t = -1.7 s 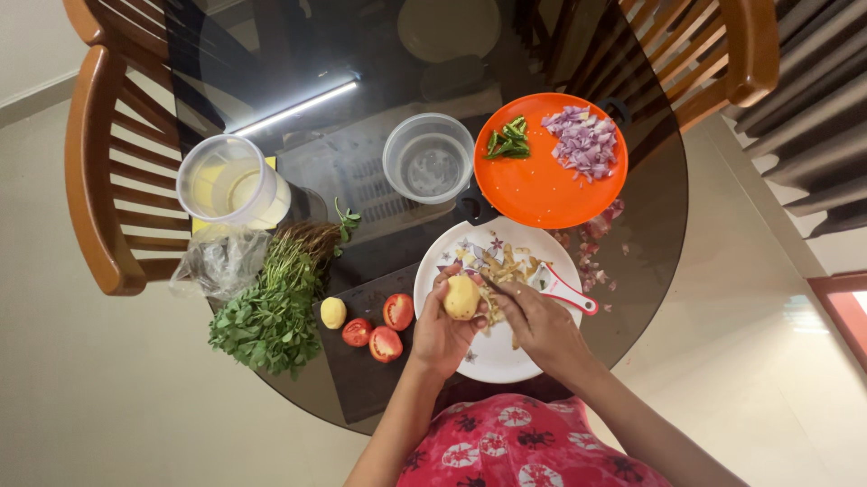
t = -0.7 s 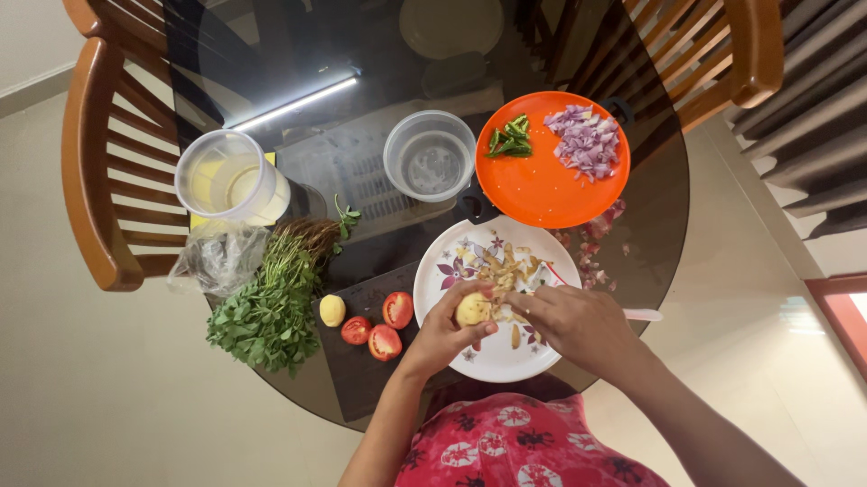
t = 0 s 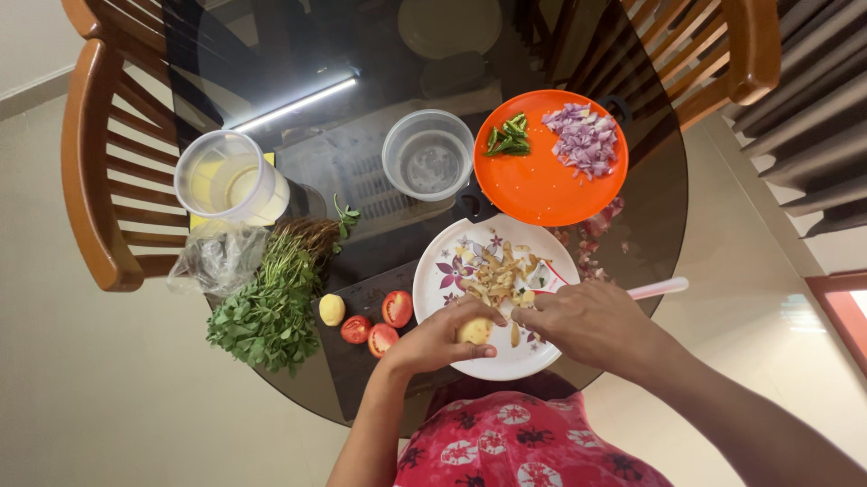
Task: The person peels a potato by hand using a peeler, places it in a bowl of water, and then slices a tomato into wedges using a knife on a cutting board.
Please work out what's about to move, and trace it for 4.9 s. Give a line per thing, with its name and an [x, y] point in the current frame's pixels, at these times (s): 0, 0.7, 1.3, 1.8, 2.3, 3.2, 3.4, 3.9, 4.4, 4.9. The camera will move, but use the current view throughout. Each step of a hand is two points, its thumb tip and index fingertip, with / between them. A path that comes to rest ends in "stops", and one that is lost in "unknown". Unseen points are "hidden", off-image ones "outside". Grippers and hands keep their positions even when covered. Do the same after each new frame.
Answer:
peeled yellow potato: [474, 330] [479, 312] [479, 290] [479, 288] [480, 291] [472, 305] [476, 309] [477, 316] [480, 318] [478, 305]
knife with pink handle: [589, 302] [562, 314] [534, 357] [526, 308] [526, 310] [575, 306] [580, 301] [578, 301] [577, 305] [551, 325]
left hand: [493, 354]/[499, 322] [500, 325]/[495, 297] [483, 306]/[483, 270] [491, 298]/[478, 262] [484, 298]/[481, 266] [484, 324]/[482, 289] [485, 326]/[486, 293] [488, 335]/[491, 303] [490, 338]/[495, 305] [488, 317]/[484, 286]
right hand: [548, 322]/[524, 315] [518, 318]/[509, 313] [503, 308]/[500, 328] [486, 295]/[494, 270] [478, 303]/[485, 286] [525, 318]/[507, 294] [532, 316]/[514, 299] [517, 318]/[517, 309] [518, 322]/[509, 311] [506, 317]/[508, 330]

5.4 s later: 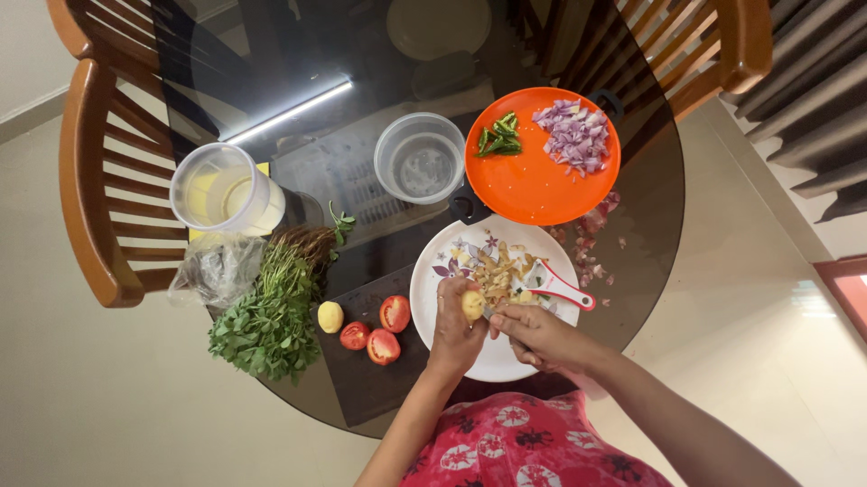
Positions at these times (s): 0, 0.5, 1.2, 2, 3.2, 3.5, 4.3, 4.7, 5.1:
peeled yellow potato: [471, 304] [466, 298] [470, 299] [464, 309] [469, 295] [469, 299] [456, 308] [457, 314] [460, 316]
knife with pink handle: [539, 350] [528, 367] [514, 314] [557, 319] [551, 296] [522, 316] [547, 315] [552, 318] [560, 323]
left hand: [484, 314]/[473, 286] [485, 306]/[463, 279] [483, 302]/[463, 277] [480, 329]/[471, 292] [488, 312]/[472, 280] [494, 302]/[474, 280] [474, 322]/[471, 292] [464, 321]/[466, 297] [435, 292]/[467, 293]
right hand: [496, 317]/[494, 337] [495, 314]/[489, 337] [477, 305]/[485, 296] [501, 320]/[495, 300] [508, 290]/[505, 279] [481, 305]/[487, 289] [499, 311]/[496, 296] [505, 314]/[501, 294] [510, 325]/[492, 303]

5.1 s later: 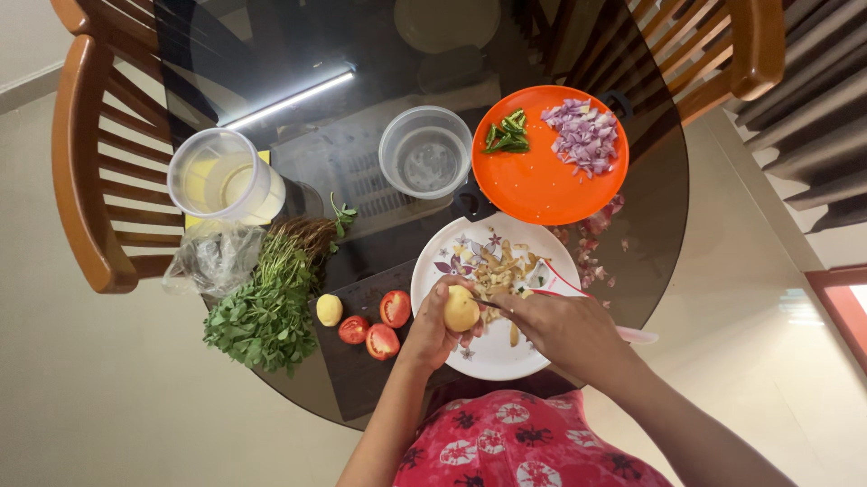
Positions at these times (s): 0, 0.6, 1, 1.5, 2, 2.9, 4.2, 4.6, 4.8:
peeled yellow potato: [461, 308] [470, 319] [467, 308] [462, 296] [459, 290] [457, 294] [467, 305] [470, 301] [473, 300]
knife with pink handle: [562, 318] [586, 305] [561, 312] [531, 344] [514, 312] [531, 306] [525, 309] stops
left hand: [436, 284]/[468, 286] [466, 287]/[485, 303] [460, 283]/[478, 291] [456, 285]/[465, 280] [437, 289]/[457, 273] [474, 299]/[461, 273] [487, 309]/[465, 272] [475, 316]/[470, 278] [477, 314]/[472, 273]
right hand: [512, 318]/[494, 296] [544, 322]/[506, 304] [502, 315]/[495, 303] [497, 307]/[480, 313] [475, 302]/[485, 269] [499, 305]/[504, 278] [498, 292]/[499, 267] [487, 296]/[492, 279] [481, 311]/[487, 286]

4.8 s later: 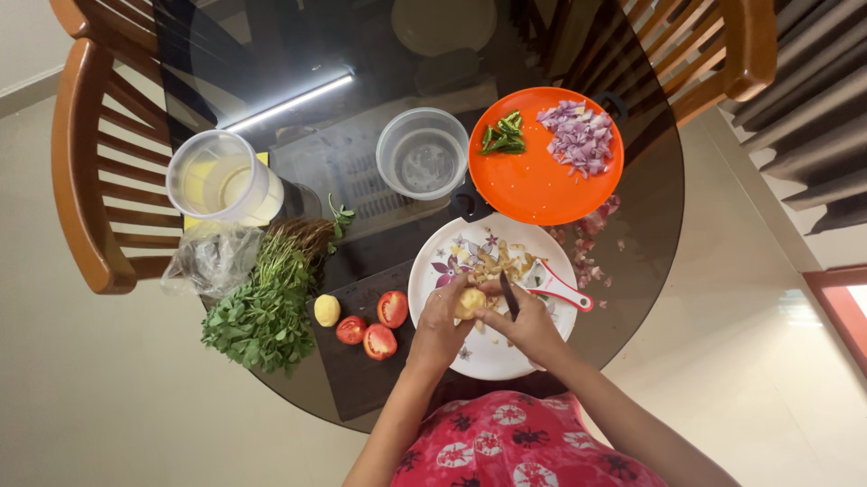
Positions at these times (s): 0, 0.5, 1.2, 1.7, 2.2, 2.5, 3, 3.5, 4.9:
knife with pink handle: [518, 318] [524, 309] [566, 308] [570, 303] [553, 314] [519, 331] [520, 332] [510, 330] [559, 310]
left hand: [475, 318]/[469, 277] [481, 326]/[475, 280] [488, 329]/[478, 290] [488, 331]/[482, 296] [475, 322]/[472, 289] [471, 309]/[460, 276] [472, 301]/[452, 268] [471, 311]/[458, 269] [465, 327]/[471, 294]
right hand: [478, 315]/[484, 290] [495, 316]/[491, 275] [522, 328]/[498, 301] [530, 323]/[500, 300] [499, 322]/[494, 312] [487, 319]/[482, 327] [475, 321]/[479, 304] [475, 319]/[480, 301] [511, 320]/[493, 302]

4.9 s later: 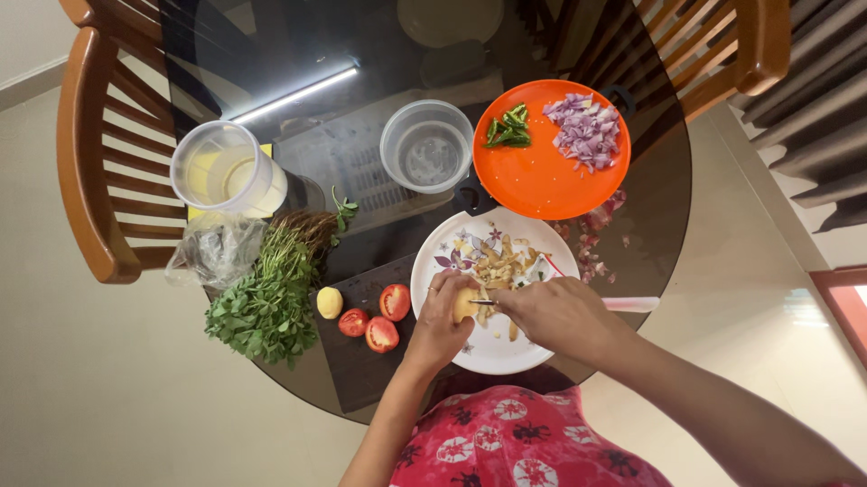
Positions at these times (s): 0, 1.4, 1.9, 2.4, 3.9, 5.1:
peeled yellow potato: [465, 303] [464, 287] [447, 287] [448, 289] [434, 214] [447, 261]
knife with pink handle: [564, 303] [518, 313] [525, 309] [517, 304] [536, 306] [532, 283]
left hand: [468, 319]/[475, 286] [478, 297]/[457, 259] [458, 294]/[443, 263] [430, 273]/[467, 286] [454, 230]/[415, 183] [472, 281]/[451, 245]
right hand: [514, 312]/[496, 295] [477, 307]/[486, 280] [498, 300]/[503, 289] [487, 290]/[482, 275] [507, 300]/[508, 289] [512, 277]/[514, 268]

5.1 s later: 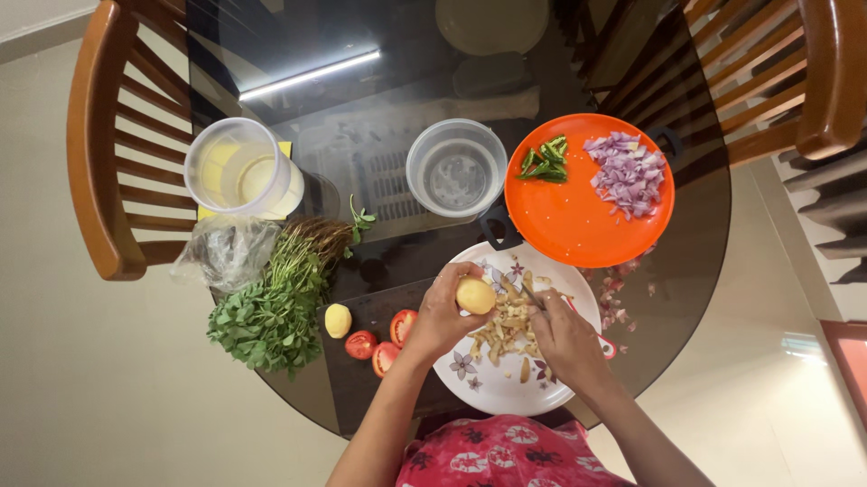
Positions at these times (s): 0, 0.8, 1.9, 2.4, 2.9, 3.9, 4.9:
peeled yellow potato: [474, 295] [445, 193] [446, 172] stops
peeled yellow potato: [337, 321] [337, 321] [344, 301] [454, 193] [465, 197] stops
knife with pink handle: [553, 319] [553, 360] [582, 329] [564, 350] [559, 327] [562, 336] [564, 332]
left hand: [493, 313]/[475, 274] [453, 202]/[448, 184] [352, 305]/[341, 288] [460, 202]/[452, 179] [350, 305]/[344, 303] [422, 306]/[414, 298] [500, 342]/[502, 319]
right hand: [533, 311]/[534, 301] [517, 343]/[516, 334] [553, 320]/[560, 311] [532, 347]/[537, 339] [534, 329]/[539, 303] [534, 325]/[536, 315] [551, 339]/[553, 320]

